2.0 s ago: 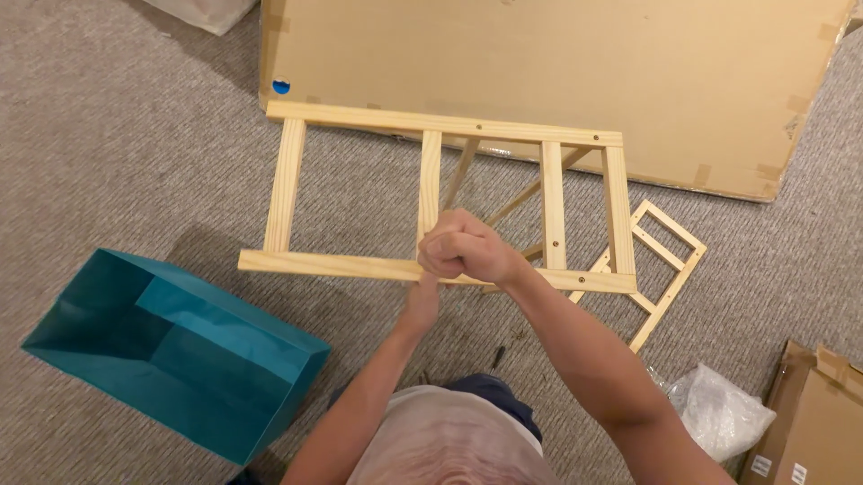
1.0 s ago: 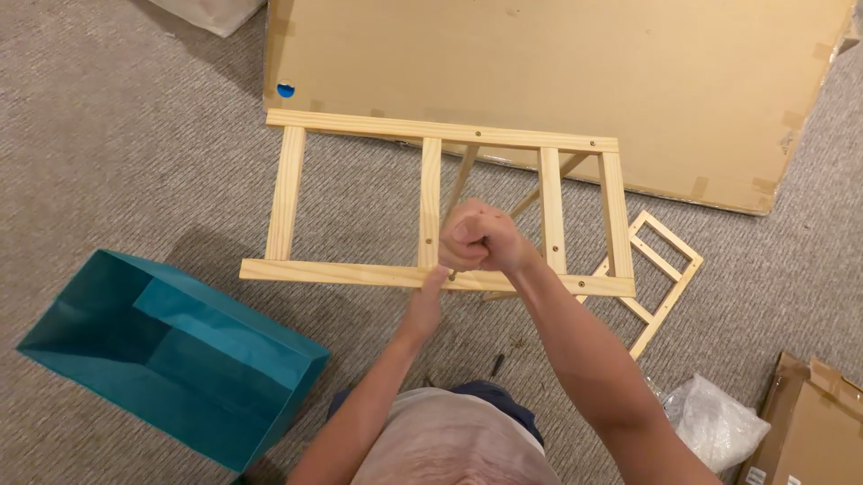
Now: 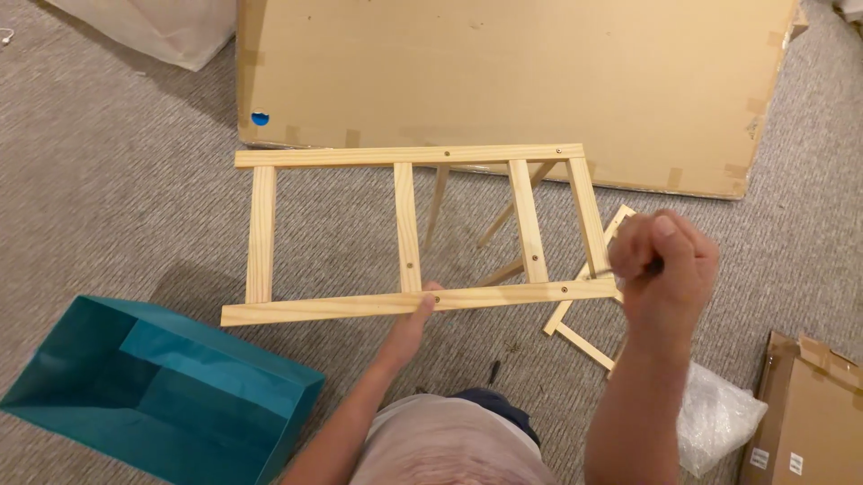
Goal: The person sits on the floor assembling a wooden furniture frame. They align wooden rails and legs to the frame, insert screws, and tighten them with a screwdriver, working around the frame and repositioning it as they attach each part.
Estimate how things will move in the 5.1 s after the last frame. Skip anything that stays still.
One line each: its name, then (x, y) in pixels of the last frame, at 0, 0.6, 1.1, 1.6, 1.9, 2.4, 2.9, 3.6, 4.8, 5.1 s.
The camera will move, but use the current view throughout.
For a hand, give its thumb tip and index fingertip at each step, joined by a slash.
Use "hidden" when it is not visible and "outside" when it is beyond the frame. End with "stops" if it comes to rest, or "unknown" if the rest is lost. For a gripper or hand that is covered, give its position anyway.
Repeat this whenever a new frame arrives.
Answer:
wooden ladder frame with attached rails: (415, 229) (409, 237) (409, 235) (403, 237) (384, 235) (365, 219) (370, 205) (384, 198) (468, 207) (475, 215)
red-handled screwdriver: (636, 268) (605, 318) (603, 313) (598, 325) (553, 344) (494, 341) (496, 348) (488, 361) (533, 283) (525, 285)
left hand: (428, 295)/(441, 303) (450, 316)/(450, 298) (447, 310)/(450, 294) (488, 359)/(472, 349) (566, 317)/(572, 273) (574, 285)/(557, 267) (558, 259)/(540, 242) (473, 162)/(443, 148) (379, 201)/(382, 200) (370, 221)/(379, 217)
right hand: (662, 223)/(646, 260) (607, 257)/(587, 271) (599, 260)/(583, 268) (622, 275)/(598, 278) (547, 319)/(545, 327) (489, 306)/(485, 311) (489, 308)/(479, 311) (469, 323)/(463, 327) (575, 256)/(560, 253) (582, 250)/(566, 247)

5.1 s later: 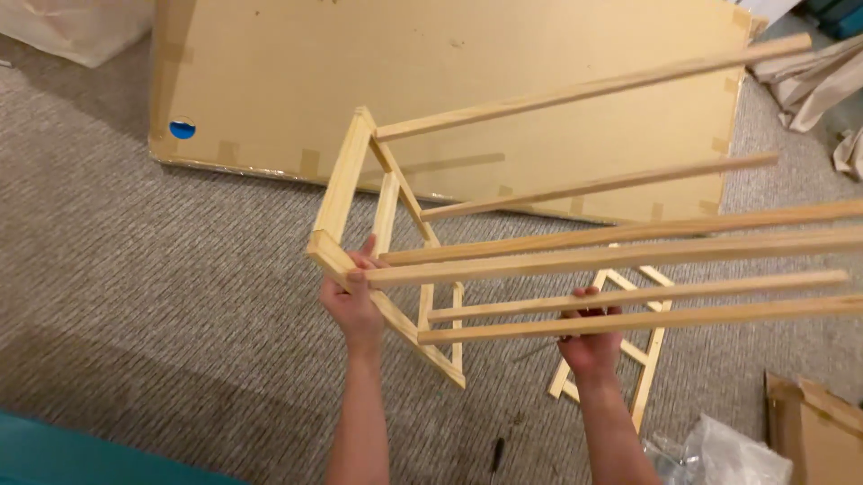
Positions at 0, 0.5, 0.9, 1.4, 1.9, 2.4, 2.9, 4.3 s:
wooden ladder frame with attached rails: (465, 256) (391, 270) (334, 293) (332, 302) (337, 312) stops
red-handled screwdriver: (556, 344) (484, 341) (415, 353) (422, 332) (428, 335) (496, 385) (558, 430) (558, 430)
flat wooden ladder frame: (626, 344) (626, 344) (626, 344) (626, 344) (626, 344) (626, 344) (626, 344) (635, 313)
left hand: (356, 267)/(364, 260) (227, 338)/(253, 312) (232, 373)/(239, 363) (247, 386)/(259, 397) (230, 414)/(242, 423) (332, 440)/(324, 438) (377, 464)/(366, 460) (404, 422)/(398, 425)
right hand: (612, 294)/(595, 291) (509, 290)/(496, 282) (394, 309)/(389, 302) (405, 331)/(402, 329) (406, 332)/(401, 322) (504, 365)/(504, 357) (619, 394)/(626, 379) (600, 371)/(612, 344)

